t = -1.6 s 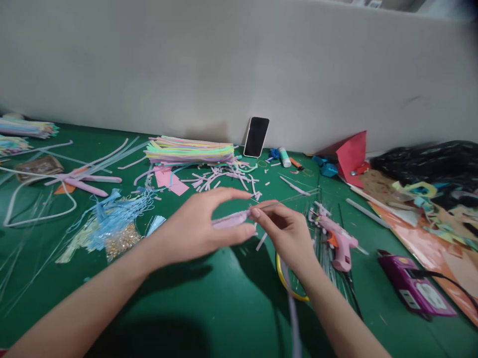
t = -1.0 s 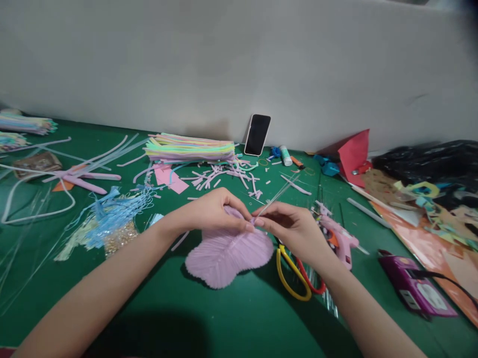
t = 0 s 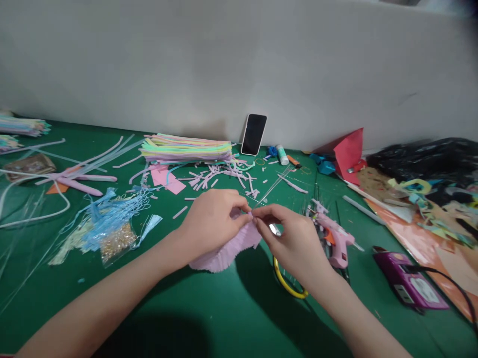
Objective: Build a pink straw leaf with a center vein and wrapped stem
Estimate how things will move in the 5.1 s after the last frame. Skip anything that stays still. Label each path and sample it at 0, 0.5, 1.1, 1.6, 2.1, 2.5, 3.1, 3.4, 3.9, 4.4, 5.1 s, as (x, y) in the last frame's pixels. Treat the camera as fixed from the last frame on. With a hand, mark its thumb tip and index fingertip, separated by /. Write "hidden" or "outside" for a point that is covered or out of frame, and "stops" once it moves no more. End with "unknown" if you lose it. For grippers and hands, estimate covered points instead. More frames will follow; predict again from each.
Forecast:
pink pipe-cleaner leaf with stem: (226, 245) (223, 241) (244, 251) (254, 240) (233, 243) (236, 264) (232, 243) (246, 262) (239, 210) (245, 230) (179, 208)
long pink pipe cleaner: (252, 214) (357, 254) (273, 183) (273, 206) (368, 140) (271, 222) (354, 147) (270, 221) (374, 193) (287, 187) (262, 203)
left hand: (249, 215)/(248, 218) (246, 210)/(240, 215) (266, 238)/(266, 239) (268, 213)/(262, 215) (258, 223)/(261, 227) (264, 245)/(261, 245) (248, 225)/(251, 231) (259, 246)/(259, 254) (241, 205)/(235, 211) (246, 219)/(240, 226) (235, 213)/(237, 219)
right hand: (259, 219)/(255, 220) (274, 220)/(262, 222) (263, 218)/(266, 215) (273, 207)/(276, 211) (285, 199)/(284, 214) (273, 218)/(274, 220) (284, 201)/(283, 215) (273, 209)/(275, 211) (288, 223)/(291, 236) (272, 197)/(269, 202) (281, 196)/(280, 208)

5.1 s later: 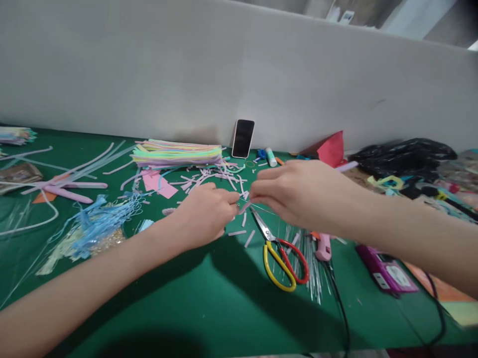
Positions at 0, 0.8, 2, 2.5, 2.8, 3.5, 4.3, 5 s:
pink pipe-cleaner leaf with stem: (170, 212) (165, 208) (203, 226) (217, 252) (205, 238) (202, 238) (199, 255) (211, 268)
long pink pipe cleaner: (247, 204) (242, 216) (236, 210) (246, 212) (239, 224) (246, 212) (244, 215) (247, 222)
left hand: (224, 214)/(226, 220) (222, 206)/(219, 211) (220, 201)/(213, 208) (228, 228)/(226, 234) (224, 211)/(218, 220) (229, 208)/(222, 217) (227, 221)/(222, 229) (221, 243)/(222, 247)
right hand: (264, 196)/(264, 207) (273, 229)/(265, 236) (270, 221)/(262, 228) (253, 197)/(250, 205) (268, 240)/(258, 247) (272, 219)/(262, 227) (266, 212)/(261, 220) (264, 195)/(262, 203)

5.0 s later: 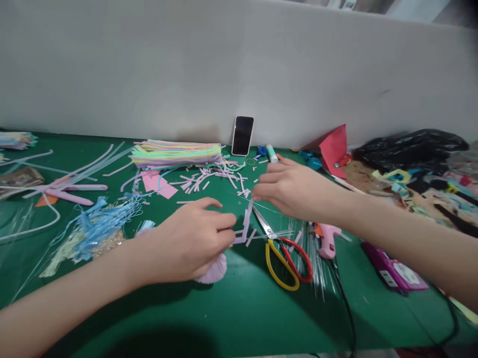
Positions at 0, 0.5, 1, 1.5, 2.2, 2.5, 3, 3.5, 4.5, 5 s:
pink pipe-cleaner leaf with stem: (211, 268) (153, 216) (212, 248) (177, 217) (179, 255) (182, 248) (172, 209) (160, 208) (153, 209) (151, 203)
long pink pipe cleaner: (247, 221) (240, 229) (244, 216) (248, 222) (242, 223) (247, 222) (243, 223) (244, 221) (244, 204) (240, 209)
left hand: (221, 243)/(222, 247) (215, 219)/(213, 222) (225, 224)/(219, 227) (223, 235)/(222, 241) (228, 219)/(227, 226) (233, 221)/(233, 233) (216, 219)/(222, 228) (224, 214)/(231, 220) (219, 199)/(223, 201) (214, 200)/(215, 206)
right hand: (264, 193)/(262, 201) (262, 243)/(269, 254) (271, 212)/(269, 220) (267, 200)/(269, 211) (270, 239)/(265, 244) (271, 233)/(271, 239) (270, 223)/(267, 229) (263, 236)/(259, 239) (263, 222)/(266, 230) (281, 225)/(271, 232)

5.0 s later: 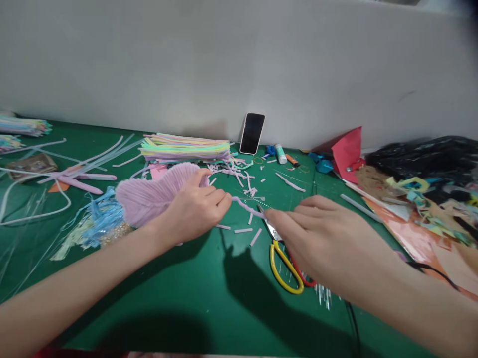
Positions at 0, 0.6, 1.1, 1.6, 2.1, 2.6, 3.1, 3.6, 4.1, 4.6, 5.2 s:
pink pipe-cleaner leaf with stem: (159, 196) (174, 204) (162, 193) (173, 202) (188, 283) (186, 239) (181, 219) (171, 205) (183, 219) (171, 208) (170, 197)
long pink pipe cleaner: (248, 208) (267, 215) (247, 216) (264, 214) (260, 232) (247, 234) (251, 222) (238, 226) (255, 223) (246, 230) (246, 227)
left hand: (222, 197)/(222, 203) (233, 224)/(249, 231) (229, 201)/(230, 207) (233, 223)/(239, 231) (246, 253)/(238, 267) (236, 223)/(229, 231) (223, 236)/(228, 247) (217, 210)/(222, 217) (226, 229)/(230, 238) (223, 222)/(223, 232) (226, 211)/(223, 221)
right hand: (291, 226)/(279, 233) (273, 186)/(272, 195) (266, 247)/(266, 254) (278, 188)/(277, 197) (273, 210)/(273, 219) (271, 259)/(266, 268) (268, 202)/(267, 210) (259, 255)/(257, 260) (276, 211)/(271, 219) (276, 245)/(266, 251) (268, 255)/(265, 261)

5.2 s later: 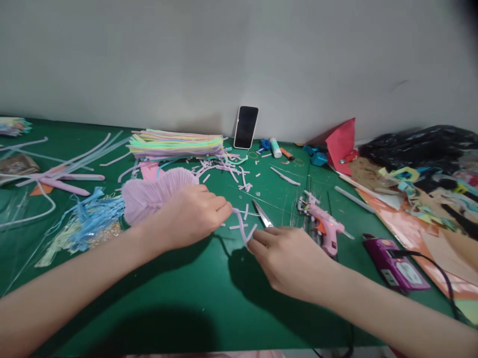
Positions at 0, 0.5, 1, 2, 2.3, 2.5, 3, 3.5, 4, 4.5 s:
pink pipe-cleaner leaf with stem: (158, 196) (165, 202) (165, 215) (193, 274) (208, 283) (207, 283) (202, 290) (170, 262) (181, 273) (182, 256)
long pink pipe cleaner: (241, 224) (248, 219) (257, 216) (251, 214) (250, 216) (249, 213) (247, 212) (244, 227) (258, 235) (247, 228)
left hand: (219, 208)/(216, 218) (222, 223)/(219, 231) (227, 223)/(223, 226) (225, 240)/(226, 240) (240, 241)/(237, 243) (241, 245)/(237, 244) (240, 249)/(232, 248) (217, 244)/(220, 252) (251, 246)/(247, 247) (250, 228)/(242, 234)
right hand: (264, 250)/(260, 257) (277, 208)/(279, 218) (274, 226)/(282, 196) (245, 217)/(242, 226) (245, 218)/(249, 228) (249, 214)/(247, 221) (245, 214)/(245, 224) (265, 227)/(261, 204) (267, 233)/(256, 224) (251, 226)/(249, 231)

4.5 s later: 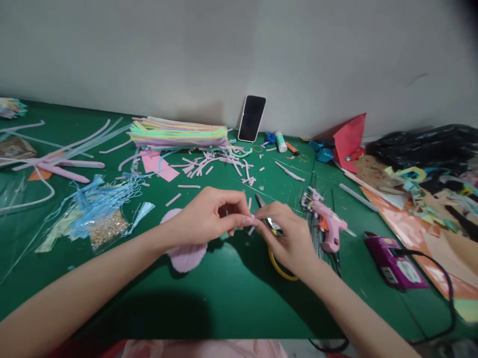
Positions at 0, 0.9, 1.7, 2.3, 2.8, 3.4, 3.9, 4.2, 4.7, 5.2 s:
pink pipe-cleaner leaf with stem: (184, 247) (174, 200) (164, 208) (172, 198) (163, 191) (161, 188) (165, 190) (168, 182) (165, 189) (179, 186)
long pink pipe cleaner: (252, 221) (254, 217) (252, 217) (258, 221) (254, 218) (251, 218) (253, 214) (256, 219) (254, 208) (257, 217)
left hand: (255, 221)/(246, 227) (239, 214)/(238, 227) (241, 210)/(244, 212) (239, 220)/(246, 228) (230, 206)/(236, 216) (229, 204)/(234, 215) (237, 204)/(239, 211) (232, 208)/(236, 219) (233, 200)/(239, 206) (234, 211)/(242, 217)
right hand: (255, 219)/(253, 224) (256, 217)/(253, 221) (270, 231)/(263, 235) (285, 205)/(271, 213) (268, 226)/(266, 235) (265, 229)/(260, 236) (263, 225)/(257, 229) (269, 219)/(265, 226) (265, 225)/(261, 230) (266, 214)/(265, 217)

